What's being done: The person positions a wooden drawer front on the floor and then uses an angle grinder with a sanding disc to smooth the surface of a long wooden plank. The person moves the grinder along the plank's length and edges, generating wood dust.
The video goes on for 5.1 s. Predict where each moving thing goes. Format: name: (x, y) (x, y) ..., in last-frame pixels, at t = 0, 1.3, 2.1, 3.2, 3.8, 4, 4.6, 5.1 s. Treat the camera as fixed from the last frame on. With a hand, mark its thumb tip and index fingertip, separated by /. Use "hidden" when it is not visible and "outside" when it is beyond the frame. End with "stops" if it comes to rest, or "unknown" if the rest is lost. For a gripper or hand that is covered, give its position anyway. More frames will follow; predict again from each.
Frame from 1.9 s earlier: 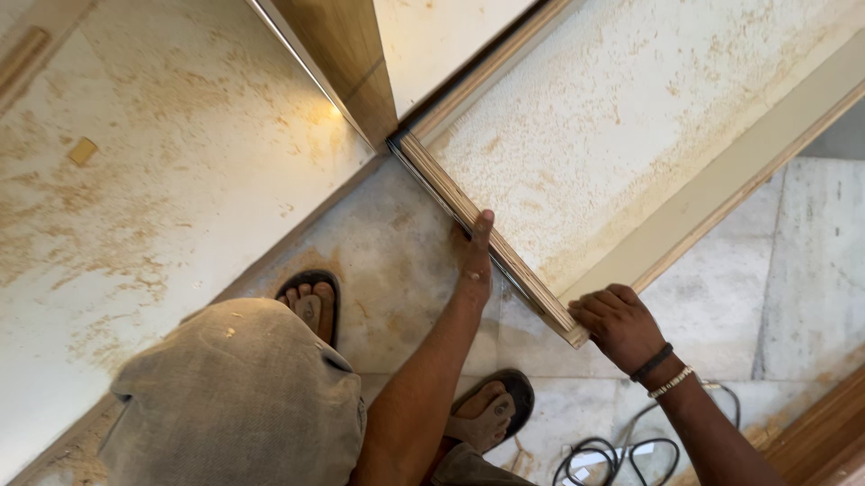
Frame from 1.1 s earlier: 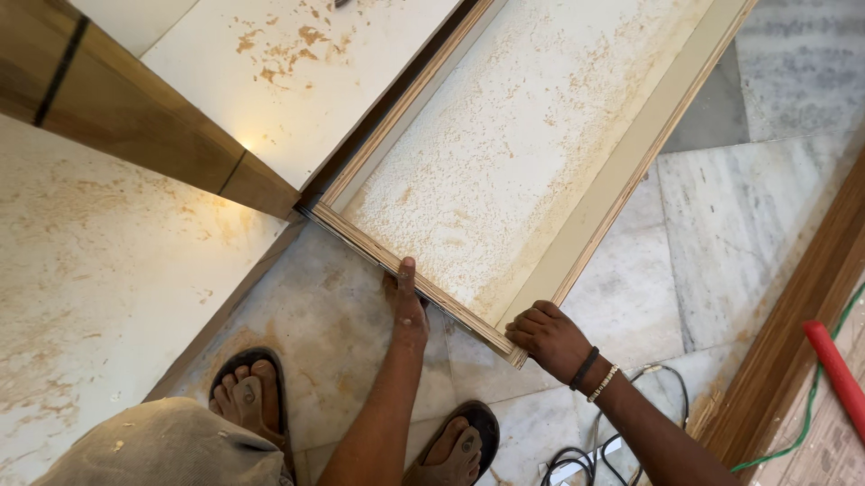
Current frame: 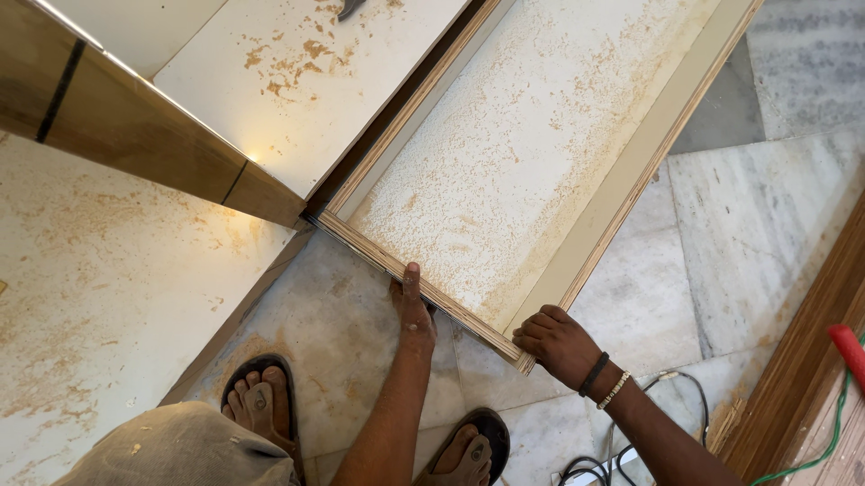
long plywood drawer with white lining: (557, 119) (569, 104) (570, 107) (571, 103) (590, 95) (588, 99) (588, 92) (600, 122)
right hand: (528, 349)/(513, 337) (526, 349)/(519, 346) (525, 346)/(520, 344) (525, 350)/(518, 346) (526, 349)/(524, 346) (527, 352)/(523, 348) (524, 345)/(522, 344) (514, 368)/(515, 369)

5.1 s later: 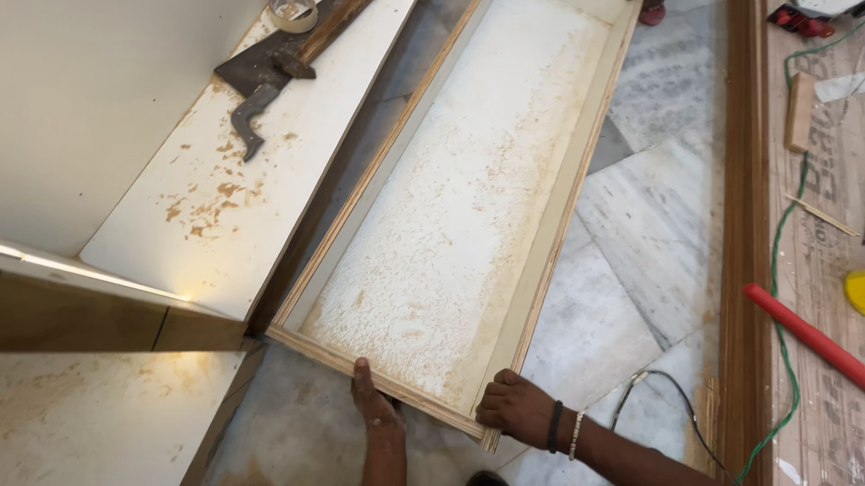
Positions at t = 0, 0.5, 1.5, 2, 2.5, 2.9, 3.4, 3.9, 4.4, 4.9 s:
long plywood drawer with white lining: (466, 189) (453, 217) (502, 243) (577, 210) (593, 193) (558, 240) stops
metal drawer slide rail: hidden hidden (299, 362) (299, 362) (299, 362) (313, 365) (331, 368) (267, 341) hidden hidden
left hand: (363, 357)/(364, 348) (378, 354)/(363, 351) (503, 384)/(463, 380) (531, 409)/(513, 403) (609, 431)/(590, 459) (406, 383)/(403, 371) (349, 326)/(351, 323) (309, 367)/(309, 347) (288, 351)/(270, 339) (253, 342)/(244, 337)
right hand: (492, 420)/(494, 421) (503, 415)/(482, 406) (624, 404)/(601, 399) (657, 442)/(630, 432) (643, 436)/(627, 432) (558, 448)/(553, 419) (323, 388)/(356, 368) (246, 399)/(252, 389) (244, 393)/(245, 398) (321, 352)/(312, 354)

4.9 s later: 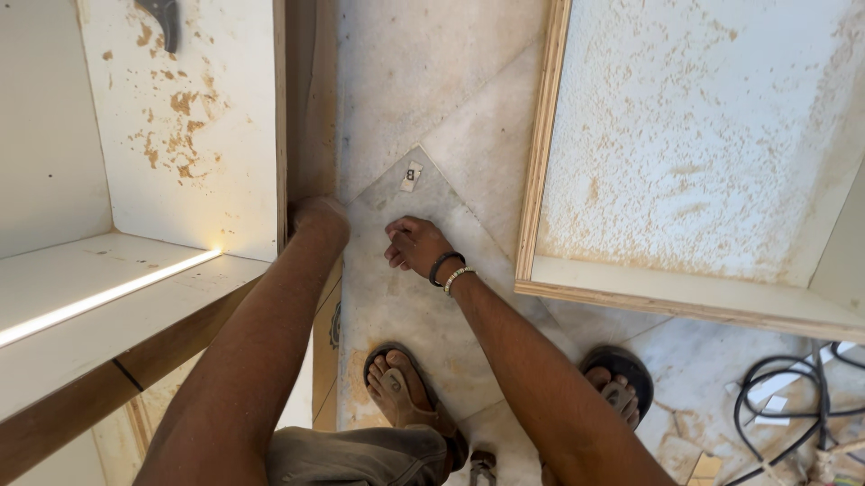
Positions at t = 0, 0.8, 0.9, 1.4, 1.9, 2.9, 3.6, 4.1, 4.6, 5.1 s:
long plywood drawer with white lining: (723, 74) (723, 74) (723, 74) (723, 74) (723, 74) (723, 74) (723, 74) (723, 74) outside outside
left hand: (335, 224)/(327, 218) (333, 149)/(307, 106) (335, 154)/(316, 104) (342, 150)/(312, 112) (354, 127)/(353, 131) (489, 246)/(463, 165) (440, 285)/(472, 151) (396, 180)/(350, 57) (556, 216)/(506, 141) (566, 177)/(523, 184)
right hand: (393, 233)/(387, 235) (398, 238)/(390, 235) (398, 236)/(391, 234) (400, 238)/(394, 236) (404, 235)/(394, 230) (461, 140)/(423, 132) (498, 144)/(458, 95) (457, 120)/(385, 75) outside (838, 218)/(832, 205)

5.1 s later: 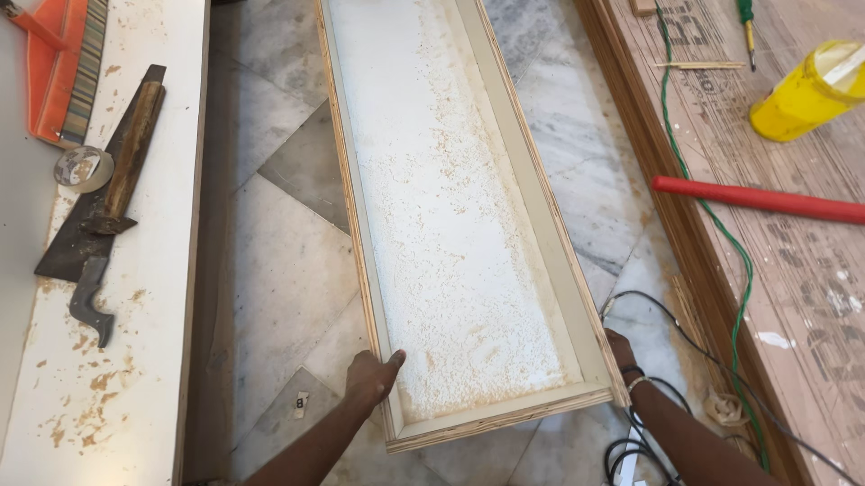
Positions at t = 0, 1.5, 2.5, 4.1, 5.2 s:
long plywood drawer with white lining: (446, 196) (446, 186) (442, 183) (444, 186) (431, 170)
left hand: (404, 356)/(382, 371) (398, 385)/(380, 385) (401, 384)/(381, 386) (405, 378)/(362, 373) unknown
right hand: (588, 333)/(584, 327) (585, 324)/(575, 318) (587, 327)/(580, 316) (586, 322)/(577, 311) (582, 295)/(572, 292)

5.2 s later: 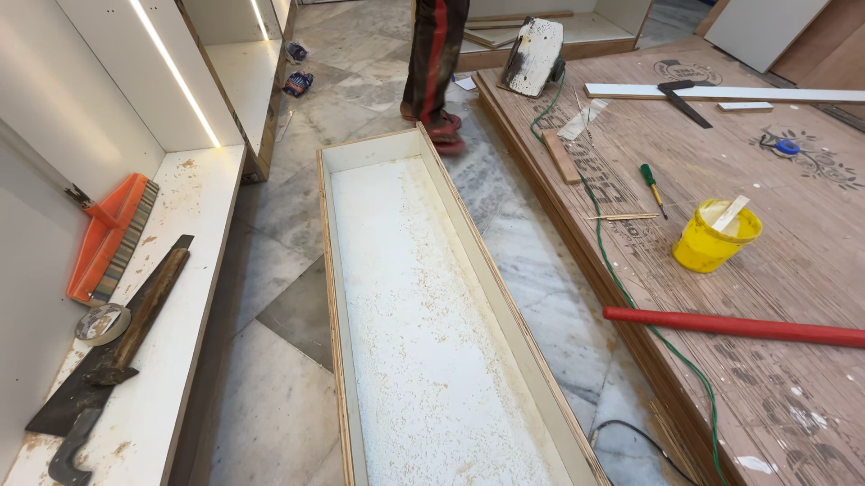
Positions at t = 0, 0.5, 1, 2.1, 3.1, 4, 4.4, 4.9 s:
long plywood drawer with white lining: (412, 311) (410, 294) (378, 306) (303, 307) (231, 461) (183, 439) stops
angle grinder with sanding disc: hidden hidden hidden hidden outside outside outside (449, 324)
right hand: (566, 427)/(557, 425) (569, 426)/(572, 430) (521, 461)/outside outside outside outside outside outside

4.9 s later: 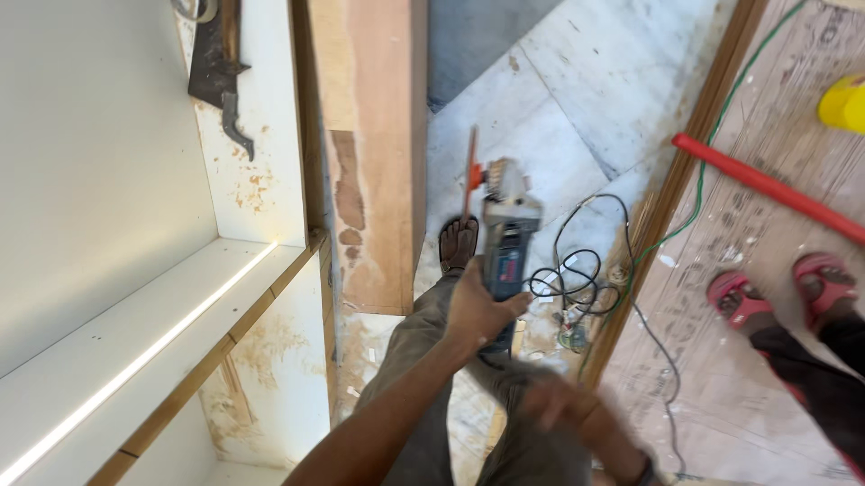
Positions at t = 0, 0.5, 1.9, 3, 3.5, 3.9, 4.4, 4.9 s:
long plywood drawer with white lining: (372, 94) (372, 94) outside (411, 8) (411, 11) (408, 14) stops
angle grinder with sanding disc: (506, 243) (568, 122) outside outside outside outside outside outside
left hand: (530, 304)/(495, 272) (586, 248)/(544, 220) outside outside outside outside outside outside
right hand: (537, 418)/(531, 399) (611, 110)/(562, 127) outside outside outside outside outside outside

